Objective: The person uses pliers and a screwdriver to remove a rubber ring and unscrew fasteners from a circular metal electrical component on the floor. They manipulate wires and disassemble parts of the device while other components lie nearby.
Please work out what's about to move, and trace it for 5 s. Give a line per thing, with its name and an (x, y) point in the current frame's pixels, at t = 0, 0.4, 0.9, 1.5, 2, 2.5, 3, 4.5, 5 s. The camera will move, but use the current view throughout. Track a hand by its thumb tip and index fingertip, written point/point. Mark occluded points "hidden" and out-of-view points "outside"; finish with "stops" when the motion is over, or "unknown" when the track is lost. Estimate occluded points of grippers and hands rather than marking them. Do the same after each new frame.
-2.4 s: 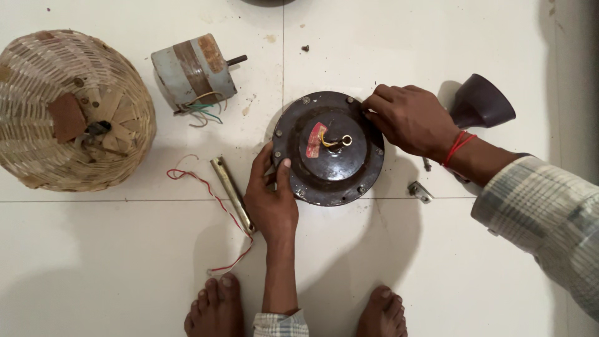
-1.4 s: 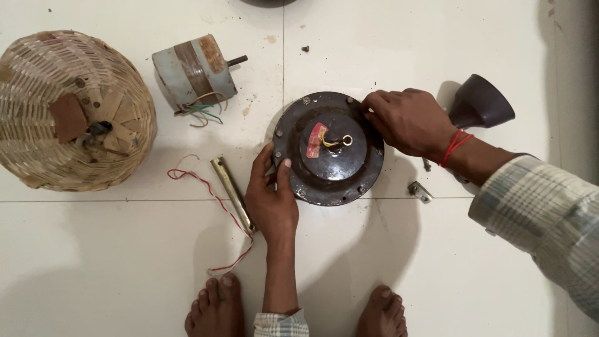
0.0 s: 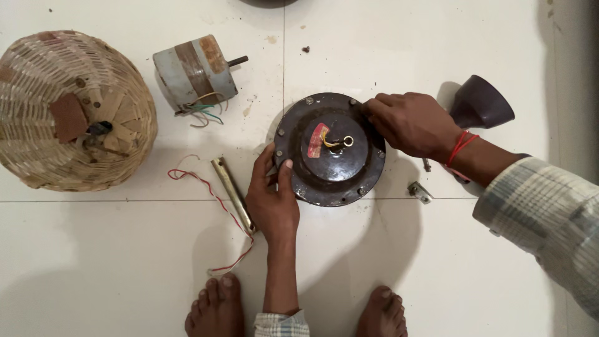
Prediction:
dark loop-handled screwdriver: hidden hidden hidden hidden (413, 104) hidden hidden hidden (425, 122)
red-handled pliers: (453, 168) (453, 168) (453, 168) (453, 168) (453, 168) (453, 168) (453, 168) (453, 168) (439, 151)
right hand: (369, 120)/(368, 110) (371, 114)/(377, 109) (369, 114)/(382, 112) (371, 118)/(374, 109) (370, 120)/(375, 111) (370, 119)/(374, 113) (360, 112)/(354, 91) (376, 107)/(375, 98) (435, 138)/(439, 122)

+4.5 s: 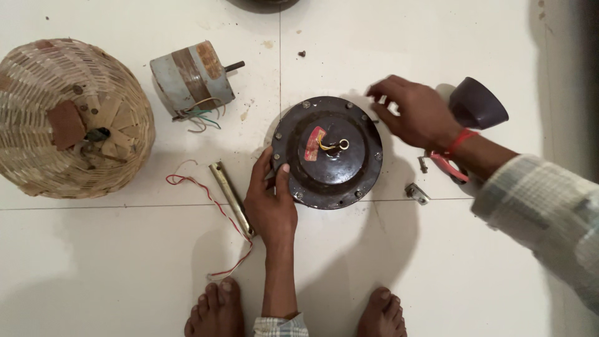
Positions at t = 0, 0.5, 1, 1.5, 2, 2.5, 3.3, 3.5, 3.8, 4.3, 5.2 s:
dark loop-handled screwdriver: hidden (422, 123) (408, 143) (418, 123) (422, 61) (390, 73) (379, 85) (373, 80) (368, 79) (363, 79) (358, 74)
red-handled pliers: (440, 158) (435, 153) (412, 163) (412, 171) stops
left hand: (284, 165)/(267, 146) (283, 165)/(267, 147) (279, 166)/(264, 150) (282, 157)/(264, 144) (349, 99)/(354, 83) (345, 111)/(343, 100) (328, 113)/(332, 98) stops
right hand: (373, 109)/(371, 100) (432, 139)/(436, 123) (412, 141)/(414, 139) (411, 134)/(408, 124) (396, 87)/(389, 73) (426, 17)/(417, 1) (384, 80)/(397, 36) (377, 74)/(391, 35) (369, 72)/(382, 34) (360, 69)/(384, 55) (395, 83)/(376, 61)

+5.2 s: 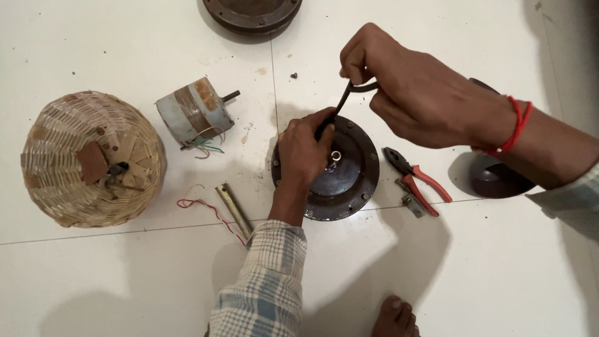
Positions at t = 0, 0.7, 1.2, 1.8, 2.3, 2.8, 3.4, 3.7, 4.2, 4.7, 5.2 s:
dark loop-handled screwdriver: (350, 88) (361, 90) (362, 90) (361, 88) (358, 89) (358, 88) (363, 87) (356, 86) (352, 82) (353, 81) (357, 79)
right hand: (384, 94)/(361, 76) (362, 81)/(346, 48) (357, 79)/(342, 50) (353, 82)/(334, 54) (352, 82)/(332, 59) (363, 85)/(345, 49) (375, 85)/(356, 59) (361, 96)/(369, 60) (356, 68)/(367, 58) (370, 63)/(356, 57) (397, 79)/(370, 54)

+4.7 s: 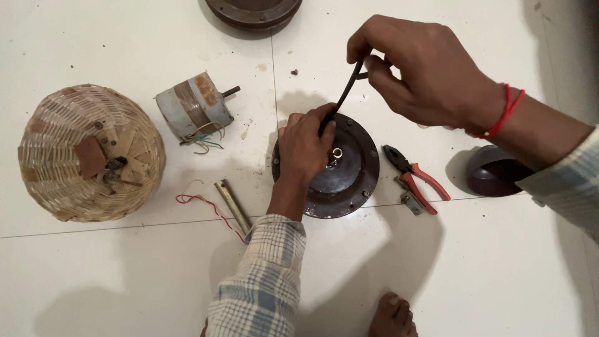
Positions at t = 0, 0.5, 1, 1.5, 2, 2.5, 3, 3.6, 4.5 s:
dark loop-handled screwdriver: (353, 79) (356, 77) (359, 89) (361, 80) (360, 77) (348, 83) (348, 77) (350, 83) (352, 77)
right hand: (370, 60)/(356, 54) (396, 77)/(370, 52) (357, 82)/(352, 49) (380, 72)/(336, 35) (381, 68)/(361, 29) (349, 71)/(365, 48) (374, 64)/(344, 23) (370, 71)/(351, 73) (381, 74)/(352, 41)

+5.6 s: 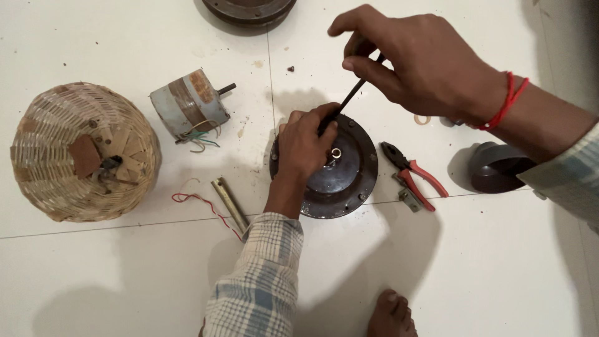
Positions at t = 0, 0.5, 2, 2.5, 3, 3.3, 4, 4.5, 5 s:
right hand: (352, 65)/(342, 31) (376, 90)/(347, 54) (366, 62)/(349, 42) (407, 66)/(357, 61) (397, 70)/(360, 55) (396, 83)/(359, 66) (378, 87)/(362, 64) (365, 88)/(376, 69) (369, 76)/(378, 53)

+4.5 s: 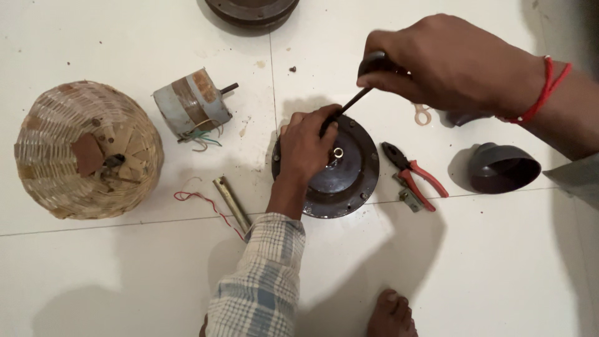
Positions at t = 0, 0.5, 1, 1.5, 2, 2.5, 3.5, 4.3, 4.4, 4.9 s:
dark loop-handled screwdriver: (365, 91) (367, 89) (363, 95) (364, 91) (359, 95) (364, 87) (362, 96) (357, 104) (355, 100) (380, 87)
left hand: (336, 126)/(337, 107) (336, 125)/(339, 107) (335, 125)/(336, 107) (334, 126)/(335, 107) (334, 126)/(336, 108) (335, 130)/(339, 108) (350, 137)/(341, 111) (353, 139)/(343, 115) (352, 139)/(341, 116) (349, 136)/(341, 115)
right hand: (367, 89)/(378, 71) (370, 77)/(379, 55) (358, 88)/(367, 64) (360, 76)/(374, 52) (362, 92)/(352, 67) (372, 88)/(353, 61) (375, 106)/(365, 77) (379, 101)/(379, 88) (372, 99)/(382, 83) (383, 92)/(420, 83)

